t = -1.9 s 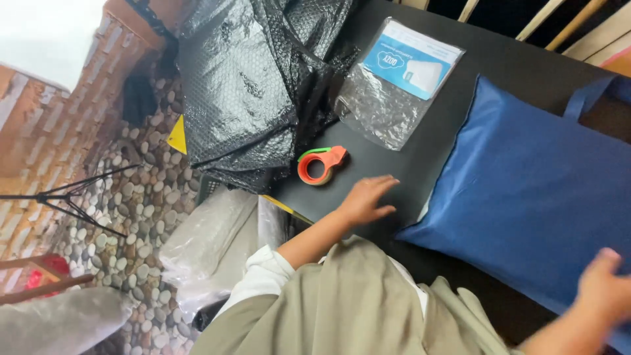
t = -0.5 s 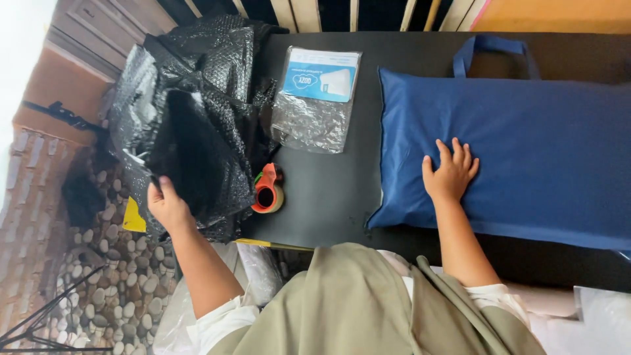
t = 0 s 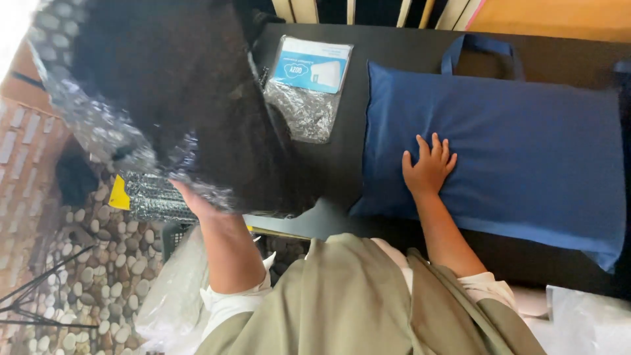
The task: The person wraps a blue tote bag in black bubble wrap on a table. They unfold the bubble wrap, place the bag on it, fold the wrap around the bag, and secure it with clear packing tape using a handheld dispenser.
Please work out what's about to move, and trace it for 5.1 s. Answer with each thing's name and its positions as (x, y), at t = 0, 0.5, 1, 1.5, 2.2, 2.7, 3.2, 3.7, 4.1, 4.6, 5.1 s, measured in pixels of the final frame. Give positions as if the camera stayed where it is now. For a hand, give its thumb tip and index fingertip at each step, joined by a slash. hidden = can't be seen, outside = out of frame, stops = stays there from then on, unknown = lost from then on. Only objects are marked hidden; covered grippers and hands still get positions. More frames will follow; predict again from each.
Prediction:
blue tote bag: (493, 158) (493, 158) (493, 158) (493, 158) (493, 158) (493, 158) (493, 158) (493, 158) (473, 157) (510, 173) (545, 189)
black bubble wrap sheet: (177, 108) (275, 134) (271, 146) (292, 100) (291, 108) (270, 128) (269, 143) (268, 136) (296, 131) (385, 166) (422, 157)
left hand: (186, 164)/(199, 152) (177, 186)/(200, 176) (246, 200)/(232, 181) (240, 134)/(192, 98) (241, 143)/(251, 137) (160, 126)/(170, 120) (73, 171)/(84, 188) (319, 189)/(305, 152) (361, 187)/(353, 165) (494, 221)/(481, 187) (448, 172)/(449, 163)
right hand: (408, 153)/(419, 137) (386, 152)/(400, 127) (344, 153)/(348, 138) (310, 143)/(317, 138) (301, 148)/(305, 151) (331, 143)/(335, 134) (390, 166)/(398, 174) (526, 194)/(547, 187) (601, 216)/(600, 229) unknown

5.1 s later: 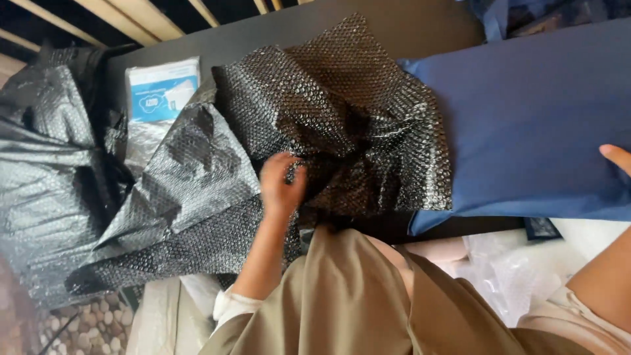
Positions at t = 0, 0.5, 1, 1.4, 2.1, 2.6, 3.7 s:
blue tote bag: (450, 130) (488, 133) stops
black bubble wrap sheet: (281, 158) (255, 152) (239, 155) (179, 144) (142, 149) (123, 152) (165, 152)
left hand: (302, 169)/(298, 161) (167, 218)/(144, 184) (73, 192)/(82, 187) outside outside outside (58, 265)/(56, 245)

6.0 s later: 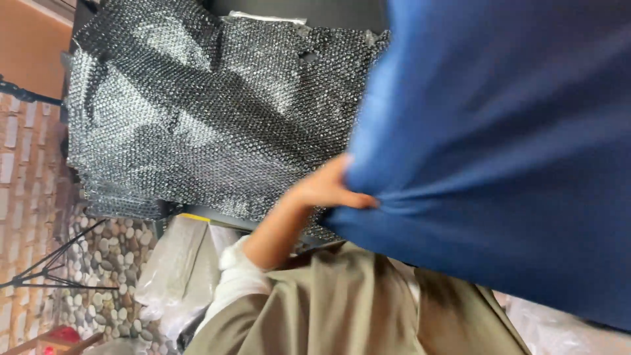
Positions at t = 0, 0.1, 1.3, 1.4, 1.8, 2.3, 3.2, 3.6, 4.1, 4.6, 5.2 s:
blue tote bag: (513, 148) (443, 128) (329, 136) (327, 136) (348, 134) (349, 130) (349, 143) (377, 143) (435, 140) (389, 140) (395, 137)
black bubble wrap sheet: (246, 123) (246, 123) (485, 180) (487, 181) (493, 179) (498, 178) (523, 167) (537, 161) (537, 161) (537, 161) (370, 229)
left hand: (373, 205)/(378, 168) (277, 184)/(282, 146) (221, 130)/(219, 130) (220, 130)/(217, 130) (229, 135)/(230, 135) (242, 135)/(233, 135) (245, 142)/(234, 142) (261, 147)/(251, 145) (313, 151)/(303, 147) (273, 132)/(267, 122) (279, 151)/(272, 150)

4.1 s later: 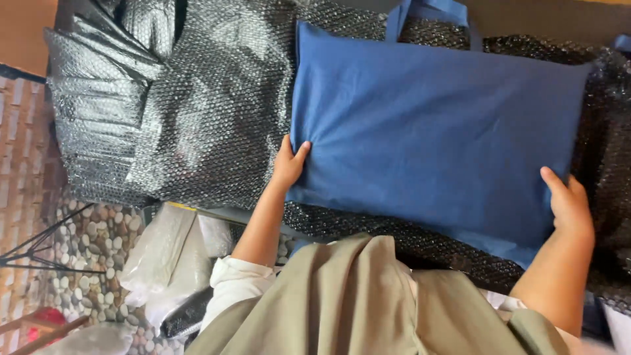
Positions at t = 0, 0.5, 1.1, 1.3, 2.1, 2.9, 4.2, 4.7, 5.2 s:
blue tote bag: (432, 138) (392, 135) (392, 133) (413, 144) (396, 142) (404, 147) (429, 155) stops
black bubble wrap sheet: (251, 118) (251, 118) (360, 225) (378, 235) (378, 241) (354, 243) (212, 132) (184, 142) (307, 142)
left hand: (307, 143)/(297, 139) (266, 121)/(260, 111) (272, 141)/(266, 139) (293, 170)/(286, 158) (271, 150)/(265, 149) (272, 164)/(269, 152) (172, 148)/(147, 138) (145, 138)/(149, 124) (334, 190)/(337, 166)
right hand: (547, 169)/(549, 166) (495, 182)/(500, 185) (504, 221)/(532, 210) (545, 216)/(562, 210) (513, 207)/(538, 196) (502, 200)/(517, 189) (356, 192)/(372, 163) (316, 189)/(321, 163) (360, 169)/(358, 151)

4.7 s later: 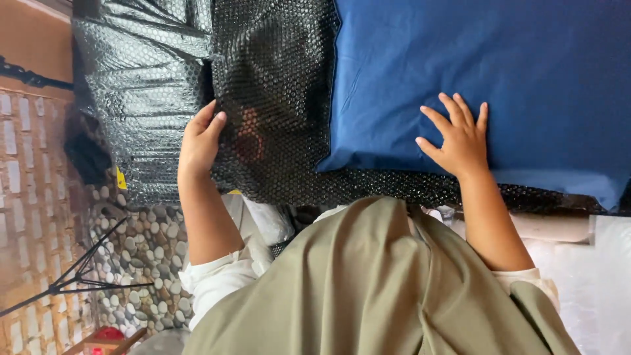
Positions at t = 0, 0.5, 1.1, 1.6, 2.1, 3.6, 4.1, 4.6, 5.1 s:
black bubble wrap sheet: (276, 108) (383, 96) (379, 82) (378, 79) (383, 70) (409, 22) (410, 35) outside (503, 94)
left hand: (228, 114)/(226, 99) (440, 137)/(436, 110) (456, 178)/(442, 155) (403, 189)/(397, 180) (310, 14)/(305, 15) (422, 86)/(431, 28) (475, 154)/(481, 94) (463, 140)/(465, 88) (433, 67)/(419, 59)
right hand: (420, 139)/(424, 109) (484, 102)/(475, 83) (408, 133)/(419, 99) (413, 162)/(421, 100) (411, 162)/(420, 98) (417, 165)/(427, 103) outside outside (419, 155)/(417, 133)

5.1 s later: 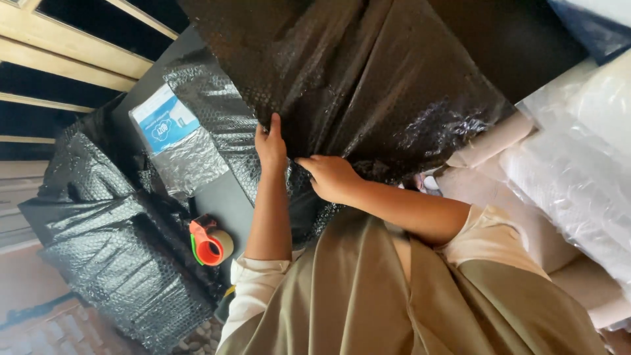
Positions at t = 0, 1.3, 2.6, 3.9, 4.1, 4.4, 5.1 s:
black bubble wrap sheet: (340, 94) (332, 104) (323, 84) (323, 79) (321, 77) (325, 78) (314, 76)
left hand: (278, 114)/(270, 112) (307, 147)/(289, 121) (301, 146)/(290, 126) (299, 146)/(290, 134) (298, 145)/(289, 133) (302, 144)/(289, 122) (303, 149)/(288, 116)
right hand: (314, 181)/(301, 165) (471, 77)/(482, 56) outside outside outside (323, 45)/(325, 44) (238, 57)/(231, 37)

